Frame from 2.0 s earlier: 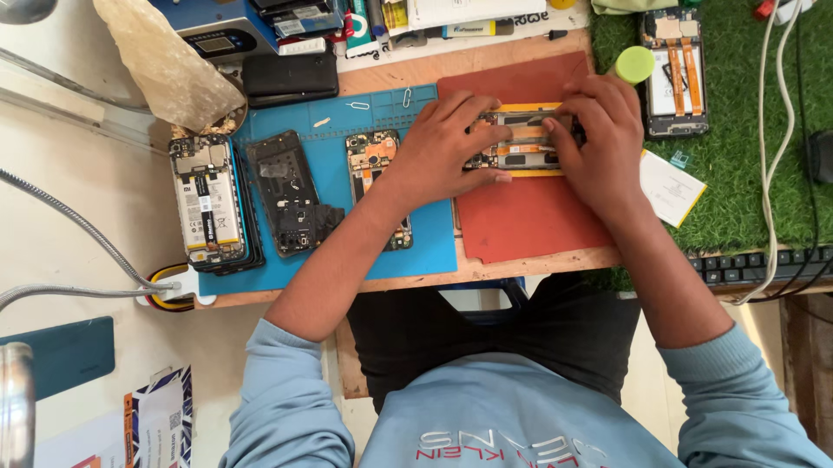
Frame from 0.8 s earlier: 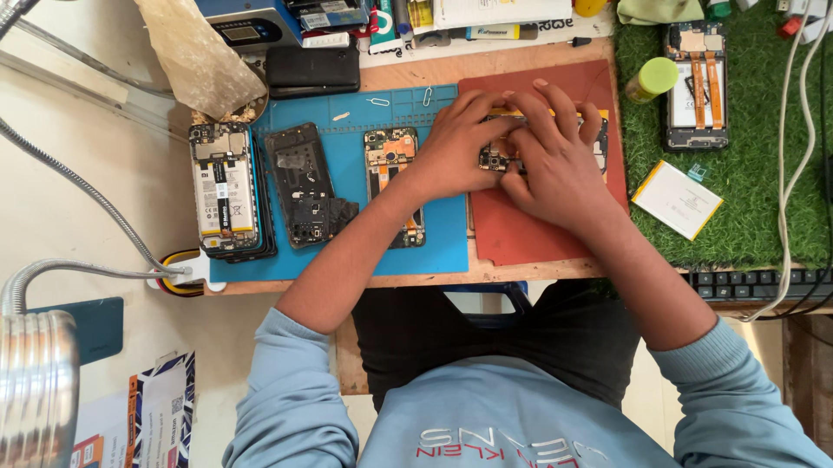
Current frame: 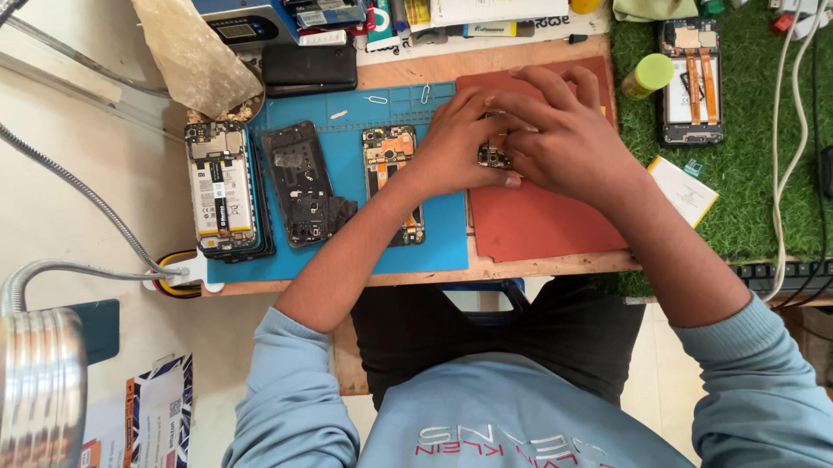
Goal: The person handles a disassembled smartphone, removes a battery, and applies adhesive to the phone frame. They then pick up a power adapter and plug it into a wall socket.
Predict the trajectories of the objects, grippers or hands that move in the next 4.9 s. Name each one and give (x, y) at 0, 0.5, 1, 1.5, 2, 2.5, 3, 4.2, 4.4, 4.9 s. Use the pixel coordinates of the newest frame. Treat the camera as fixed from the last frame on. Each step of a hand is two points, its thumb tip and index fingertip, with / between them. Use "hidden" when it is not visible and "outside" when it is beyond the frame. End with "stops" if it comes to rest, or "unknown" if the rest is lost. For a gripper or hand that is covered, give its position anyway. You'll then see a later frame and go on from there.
phone midframe with copper-covered circuit board: (501, 146) (497, 147) (498, 147) (537, 143) (541, 141) (538, 140) (539, 139) (542, 130) stops
left hand: (515, 189)/(519, 130) (513, 189)/(519, 130) (513, 187)/(517, 124) (510, 190)/(524, 121) (514, 185)/(524, 95) (512, 179)/(526, 84) (519, 175)/(517, 71) (526, 171)/(494, 51) (525, 167)/(494, 53) (523, 164)/(484, 55)
right hand: (516, 153)/(521, 151) (517, 156)/(519, 150) (514, 152)/(505, 141) (556, 133)/(557, 124) (603, 123)/(599, 119) (570, 178)/(583, 98) (559, 178)/(570, 100) (564, 169)/(588, 105) (563, 170)/(590, 106) (566, 170)/(594, 113)

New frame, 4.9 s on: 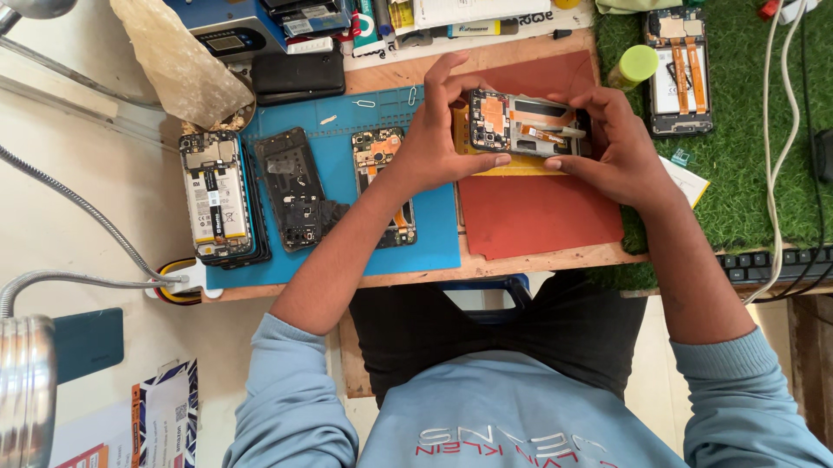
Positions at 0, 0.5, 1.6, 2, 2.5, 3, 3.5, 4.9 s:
phone midframe with copper-covered circuit board: (527, 126) (527, 125) (530, 119) (532, 117) (532, 118) (531, 120) (533, 120) (547, 101)
left hand: (509, 162)/(463, 55) (508, 160)/(460, 56) (501, 156)/(456, 55) (473, 132)/(448, 51) (475, 132)/(450, 57) (472, 135)/(451, 57) (485, 152)/(457, 61) (491, 161)/(487, 92)
right hand: (552, 165)/(577, 107) (552, 166)/(578, 111) (559, 162)/(585, 111) (563, 159)/(588, 110) (562, 161)/(588, 111) (560, 162)/(585, 114) (563, 162)/(587, 113) (577, 150)/(599, 106)

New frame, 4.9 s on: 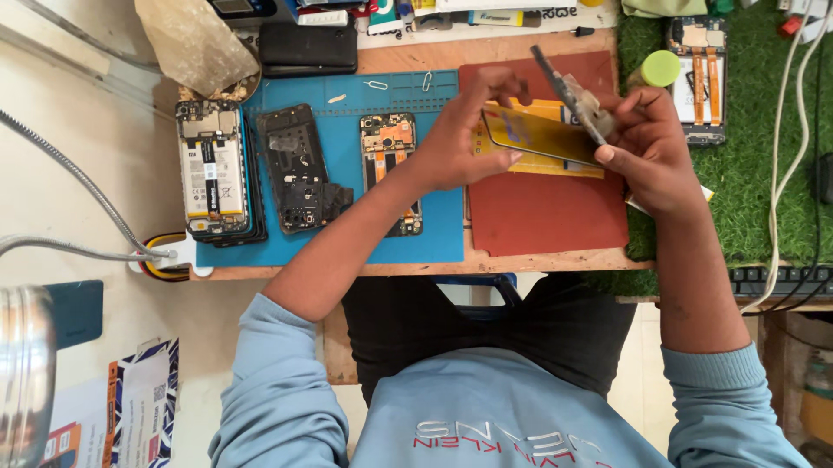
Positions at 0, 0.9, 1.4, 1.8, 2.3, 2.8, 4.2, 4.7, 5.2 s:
phone midframe with copper-covered circuit board: (573, 99) (563, 107) (564, 107) (568, 104) (570, 100) (591, 76) (684, 161) (708, 148) (574, 151)
replacement screen with yellow backing film: (540, 135) (535, 142) (535, 144) (535, 144) (542, 151) (552, 139) (549, 136) (549, 115) (449, 87)
left hand: (510, 157)/(515, 84) (509, 158)/(510, 63) (512, 164)/(510, 57) (513, 170)/(513, 60) (517, 174)/(510, 53) (515, 171)/(514, 59) (512, 168)/(521, 93) (510, 152)/(507, 69) (421, 146)/(347, 62)
right hand: (599, 152)/(627, 108) (582, 158)/(632, 110) (579, 157)/(640, 108) (580, 156)/(649, 107) (584, 157)/(666, 99) (610, 138)/(694, 86) (646, 203)/(713, 180) (692, 193)/(715, 166) (565, 190)/(610, 144)

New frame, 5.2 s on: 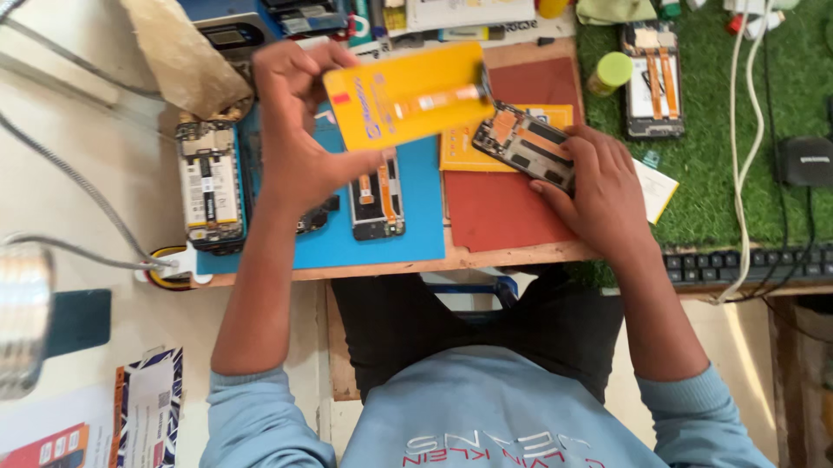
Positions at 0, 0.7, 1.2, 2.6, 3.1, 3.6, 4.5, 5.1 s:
phone midframe with copper-covered circuit board: (531, 147) (538, 149) (538, 149) (538, 149) (546, 163) (532, 200) (522, 205) (522, 205)
replacement screen with yellow backing film: (409, 95) (526, 194) (529, 198) (572, 255) (605, 264) (611, 257) (520, 130) (531, 106)
left hand: (392, 148)/(318, 78) (485, 224)/(456, 142) (472, 174)/(440, 109) (504, 181)/(501, 129) (509, 187)/(545, 97) (505, 233)/(534, 137) (468, 151)/(475, 87) (500, 83)/(503, 42)
right hand: (536, 188)/(569, 142) (551, 227)/(580, 143) (550, 229)/(581, 153) (575, 301)/(603, 238) (604, 310)/(645, 251) (608, 299)/(658, 241) (538, 168)/(548, 115) (562, 102)/(564, 66)

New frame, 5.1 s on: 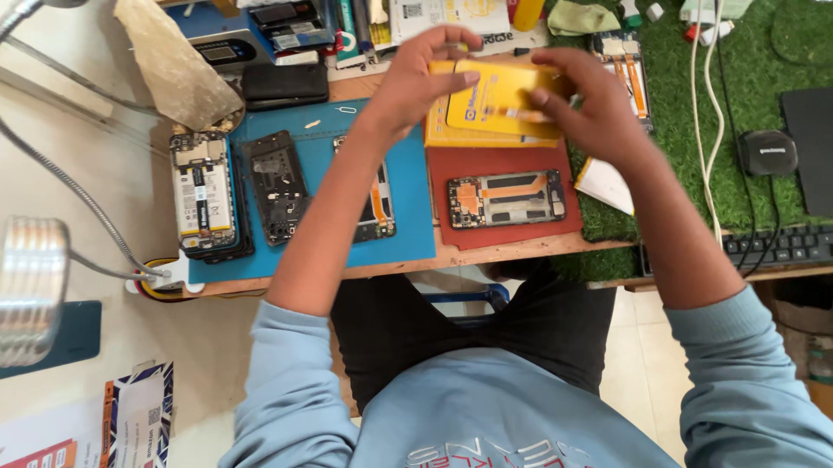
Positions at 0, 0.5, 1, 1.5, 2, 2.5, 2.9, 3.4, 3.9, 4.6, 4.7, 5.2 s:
phone midframe with copper-covered circuit board: (505, 199) (505, 199) (508, 198) (507, 186) (506, 174) (505, 169) (510, 176) (535, 97) (500, 94) (526, 122) (529, 128) (539, 135)
replacement screen with yellow backing film: (505, 99) (732, 96) (775, 109) (824, 124) hidden hidden hidden hidden hidden hidden hidden hidden
flat yellow screen box: (488, 127) (709, 105) (754, 108) (799, 111) (799, 111) (799, 111) hidden hidden hidden hidden hidden hidden
left hand: (477, 82)/(477, 46) (524, 147)/(513, 73) (480, 234)/(486, 145) (480, 215)/(488, 119) (487, 197)/(481, 95) (486, 188)/(482, 98) (480, 203)/(498, 169) (494, 128)/(500, 83) (488, 108)/(498, 101) (487, 136)/(507, 128) (486, 139)/(508, 129) (486, 144)/(512, 133)
right hand: (534, 98)/(534, 66) (759, 127)/(754, 107) unknown

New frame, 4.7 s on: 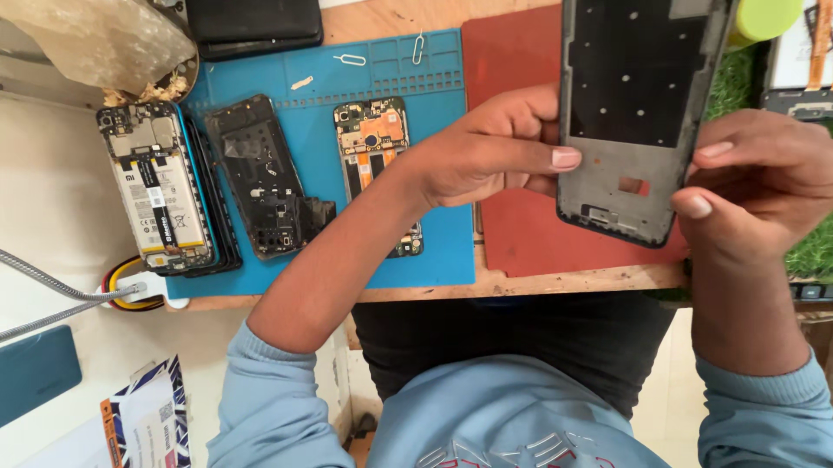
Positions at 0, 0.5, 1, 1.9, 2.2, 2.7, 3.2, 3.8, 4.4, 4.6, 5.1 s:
phone midframe with copper-covered circuit board: (635, 110) (647, 121) (646, 120) (635, 119) (632, 119) (619, 110) (588, 164) (584, 178) (581, 179) (579, 175) (573, 176)
left hand: (567, 157)/(605, 130) (563, 158)/(609, 136) (564, 154)/(608, 139) (556, 155)/(606, 128) (556, 155)/(605, 128) (564, 145)/(597, 123) (581, 175)/(593, 164) (578, 190)/(594, 179) (577, 189)/(588, 180) (577, 183)/(585, 177) (570, 186)/(585, 177)
right hand: (676, 187)/(715, 156) (688, 197)/(731, 167) (705, 184)/(742, 163) (709, 157)/(736, 150) (705, 156)/(732, 145) (670, 158)/(701, 148) (718, 94)/(706, 81) (698, 111)/(684, 98) (676, 103)/(673, 104) (685, 110)/(672, 96) (688, 111)/(674, 104)

